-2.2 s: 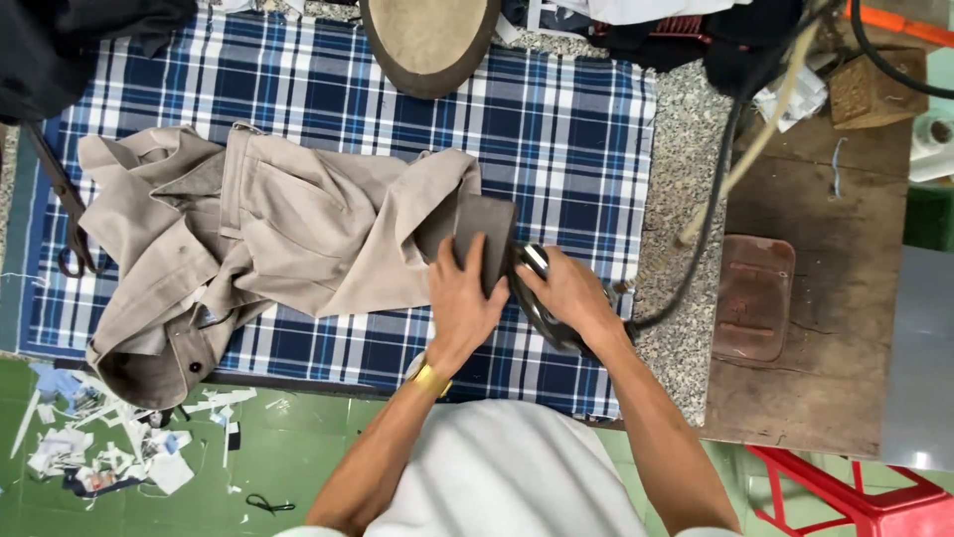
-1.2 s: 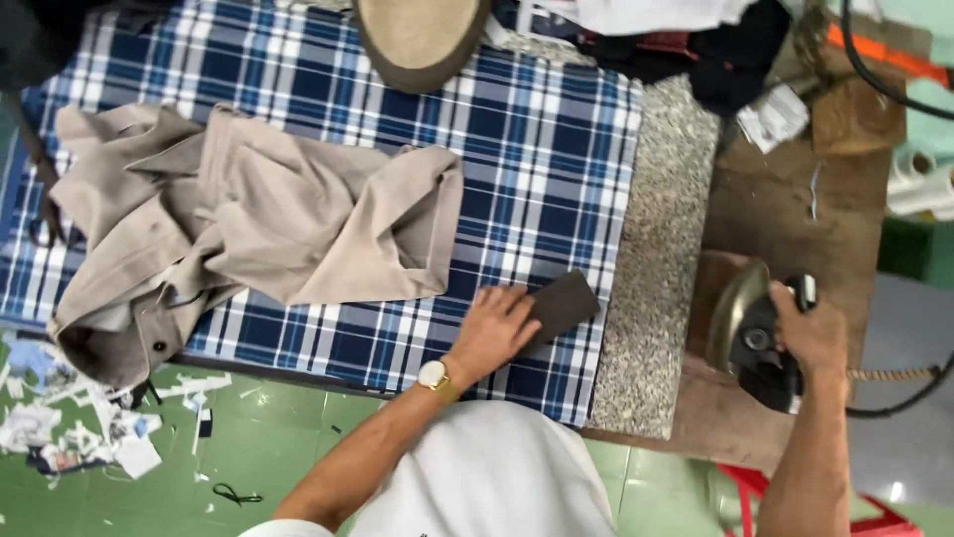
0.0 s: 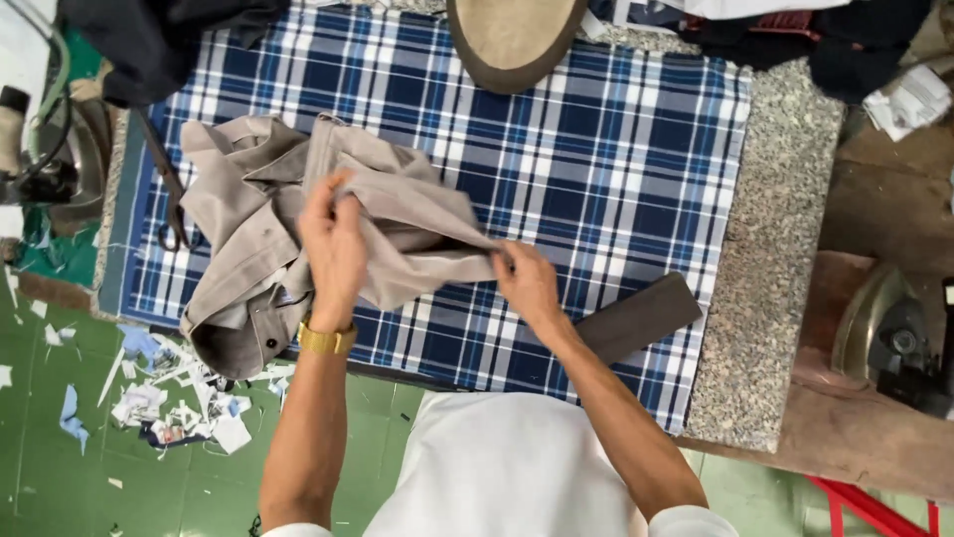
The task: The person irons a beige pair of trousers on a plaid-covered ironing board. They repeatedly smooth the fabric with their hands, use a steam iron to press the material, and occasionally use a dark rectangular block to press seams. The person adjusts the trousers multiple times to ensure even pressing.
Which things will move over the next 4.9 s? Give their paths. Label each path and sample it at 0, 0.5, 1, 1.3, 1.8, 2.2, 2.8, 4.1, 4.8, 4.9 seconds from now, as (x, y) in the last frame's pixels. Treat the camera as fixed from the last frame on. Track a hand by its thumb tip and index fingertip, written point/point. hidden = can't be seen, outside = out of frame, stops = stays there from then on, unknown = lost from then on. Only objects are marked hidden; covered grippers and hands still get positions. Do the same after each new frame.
beige trousers: (298, 224) (350, 222) (352, 214) (346, 215) (347, 216) (346, 215) (347, 214) (348, 222) stops
left hand: (349, 202)/(357, 177) (536, 141)/(541, 139) (554, 174)/(563, 173) (548, 210)/(552, 183) (553, 215)/(561, 182) (547, 214)/(554, 180) (539, 298)/(537, 278) (536, 276)/(528, 269) (532, 279)/(537, 256) (532, 279)/(538, 256)
right hand: (492, 257)/(493, 248) (535, 293)/(559, 260) (531, 301)/(529, 268) (528, 291)/(535, 288) (531, 295)/(541, 294) (573, 224)/(556, 208) (561, 191)/(547, 181) (534, 266)/(549, 185) stops

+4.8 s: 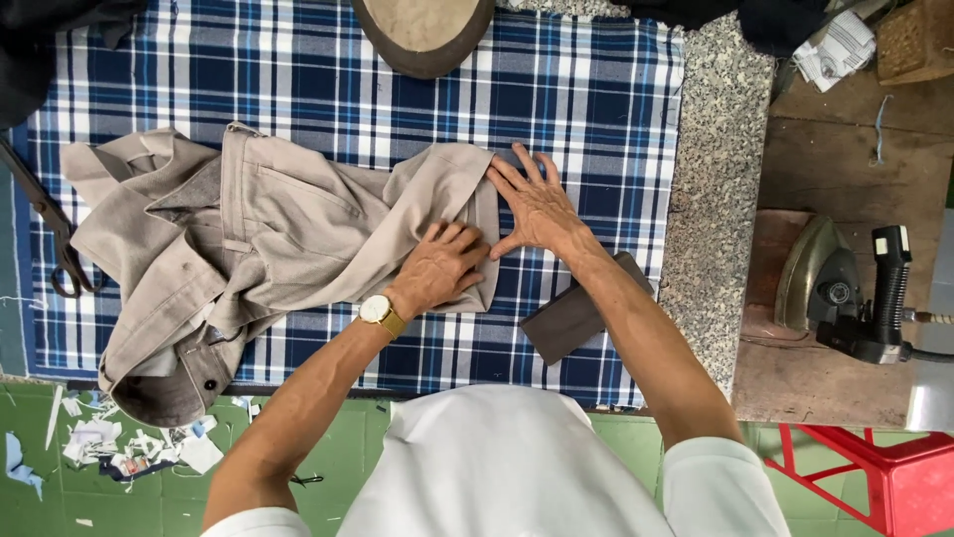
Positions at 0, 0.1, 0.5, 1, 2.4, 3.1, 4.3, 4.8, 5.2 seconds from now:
steam iron with black handle: (842, 291) (842, 291) (842, 291) (842, 291) (785, 333) (520, 229) (545, 258) (686, 346) (829, 307)
dark rectangular block: (583, 310) (583, 310) (583, 310) (583, 310) (388, 380) (379, 350) (442, 287) (499, 205) (494, 201)
left hand: (483, 278)/(485, 253) (482, 278)/(486, 253) (494, 260)/(491, 221) (496, 267)/(491, 217) (403, 421)/(367, 375) (387, 386)/(353, 341) (480, 310)/(443, 278) (529, 235)/(505, 199) (528, 233)/(501, 195)
right hand: (485, 265)/(488, 172) (486, 264)/(487, 171) (486, 266)/(488, 170) (487, 264)/(485, 167) (802, 278)/(816, 255) (484, 182)/(513, 156) (499, 227)/(514, 216) (666, 321)/(679, 314) (848, 255)/(856, 282)

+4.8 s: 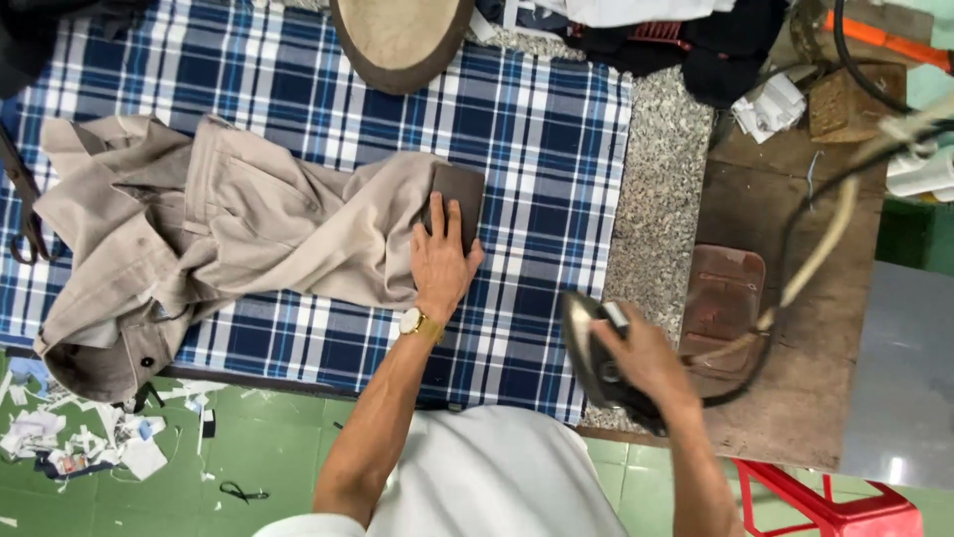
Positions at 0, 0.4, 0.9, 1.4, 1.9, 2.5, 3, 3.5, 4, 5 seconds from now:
beige trousers: (238, 231) (238, 231) (238, 231) (231, 228) (207, 234) (161, 252) (165, 227) (232, 208) (242, 215) (237, 220)
steam iron with black handle: (614, 358) (752, 333) (747, 310) stops
dark rectangular block: (455, 213) (452, 210) (529, 293) (536, 337) stops
left hand: (475, 240)/(453, 203) (476, 239)/(451, 200) (539, 340)/(532, 299) (405, 278)/(381, 270) (292, 307)/(283, 301) (327, 307)/(324, 313) (11, 314)/(7, 300) (394, 136)/(397, 134) (393, 152)/(390, 135) (387, 246)/(385, 246)
right hand: (588, 326)/(605, 324) (763, 281)/(772, 308) (773, 253)/(787, 248) (455, 202)/(441, 175) (345, 184)/(316, 174) (187, 169)/(136, 160) (308, 293)/(276, 280) (413, 305)/(433, 261) (414, 309)/(427, 287) (402, 334)/(414, 332)

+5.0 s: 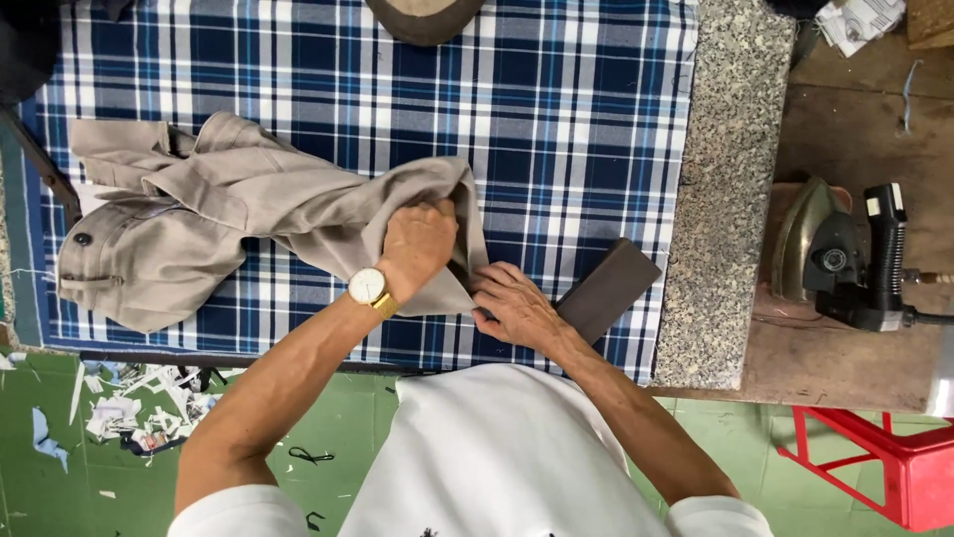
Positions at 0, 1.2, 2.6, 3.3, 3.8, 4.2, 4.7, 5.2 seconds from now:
left hand: (440, 219)/(437, 219) (425, 221)/(423, 235) (381, 160)/(386, 147) (381, 112)/(393, 105) (415, 129)/(423, 116) (423, 231)/(406, 227) (435, 231)/(443, 218) (428, 237)/(437, 227)
right hand: (469, 311)/(481, 308) (448, 301)/(447, 256) (444, 242)/(437, 197) (444, 219)/(435, 188) (436, 191)/(420, 165) (438, 225)/(426, 160) (437, 241)/(430, 165) (442, 240)/(432, 166)

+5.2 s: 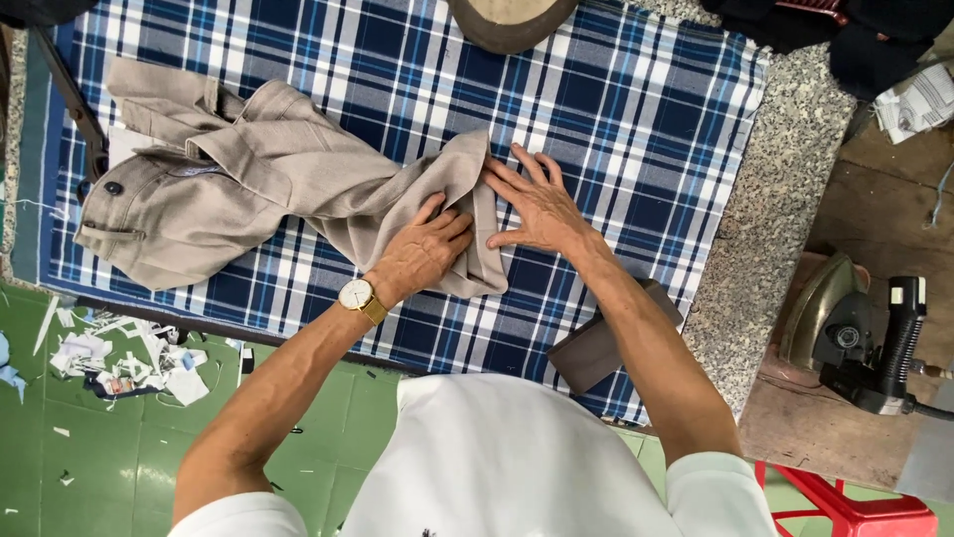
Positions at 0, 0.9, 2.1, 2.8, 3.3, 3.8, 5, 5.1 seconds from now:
steam iron with black handle: (853, 336) (853, 336) (854, 349) (609, 286) (518, 238) (515, 226) stops
left hand: (462, 244)/(472, 235) (480, 232)/(479, 181) (485, 233)/(476, 184) (482, 234)/(464, 171) (483, 237)/(452, 163) (485, 284)/(487, 262) (601, 398)/(608, 357) (625, 395)/(637, 343)
right hand: (480, 252)/(482, 176) (483, 255)/(481, 159) (868, 321)/(882, 335) (578, 238)/(617, 231) (485, 198)/(521, 191) (482, 193)/(520, 186) (464, 180)/(504, 175) (474, 177)/(503, 173)

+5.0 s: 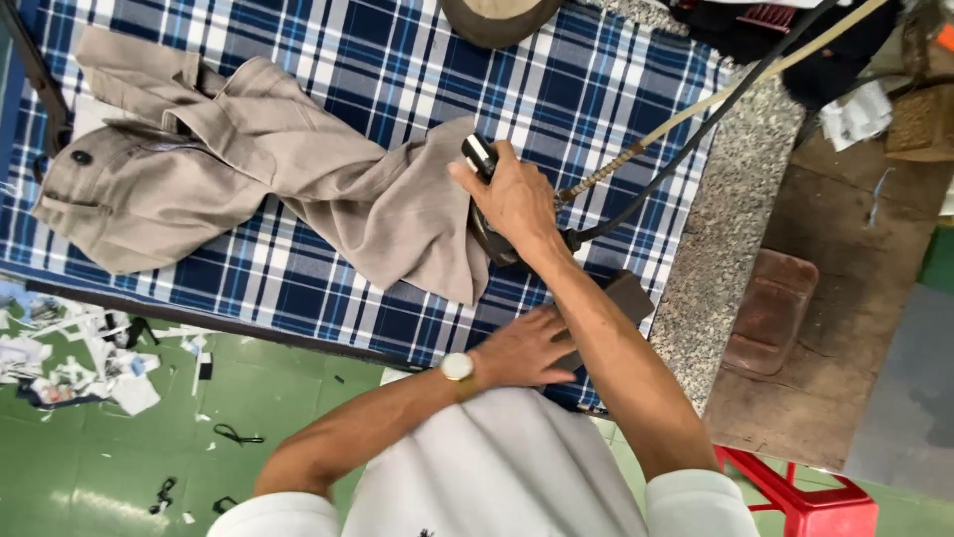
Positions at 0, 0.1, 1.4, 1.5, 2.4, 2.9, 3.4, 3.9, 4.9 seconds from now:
beige trousers: (283, 164) (283, 164) (283, 164) (283, 164) (283, 164) (283, 164) (282, 164) (282, 164) (304, 165)
steam iron with black handle: (496, 206) (498, 207) (567, 298) (590, 317) (734, 378) (822, 335) stops
dark rectangular block: (599, 321) (606, 322) (459, 297) (497, 281) (479, 193) (591, 293) (584, 318) stops
left hand: (582, 381)/(589, 341) (603, 378)/(615, 328) (501, 334)/(467, 290) (533, 317)/(511, 267) (513, 223)/(492, 179) (603, 336)/(614, 295) (439, 256)/(447, 259) (425, 341)/(417, 333) (497, 310)/(486, 322)
right hand: (454, 162)/(491, 162) (464, 159)/(490, 159) (526, 279)/(546, 283) (551, 303)/(568, 298) (715, 335)/(725, 343) (845, 282)/(838, 329) (614, 252)/(611, 243) (470, 202)/(469, 172) (539, 162)/(536, 151)

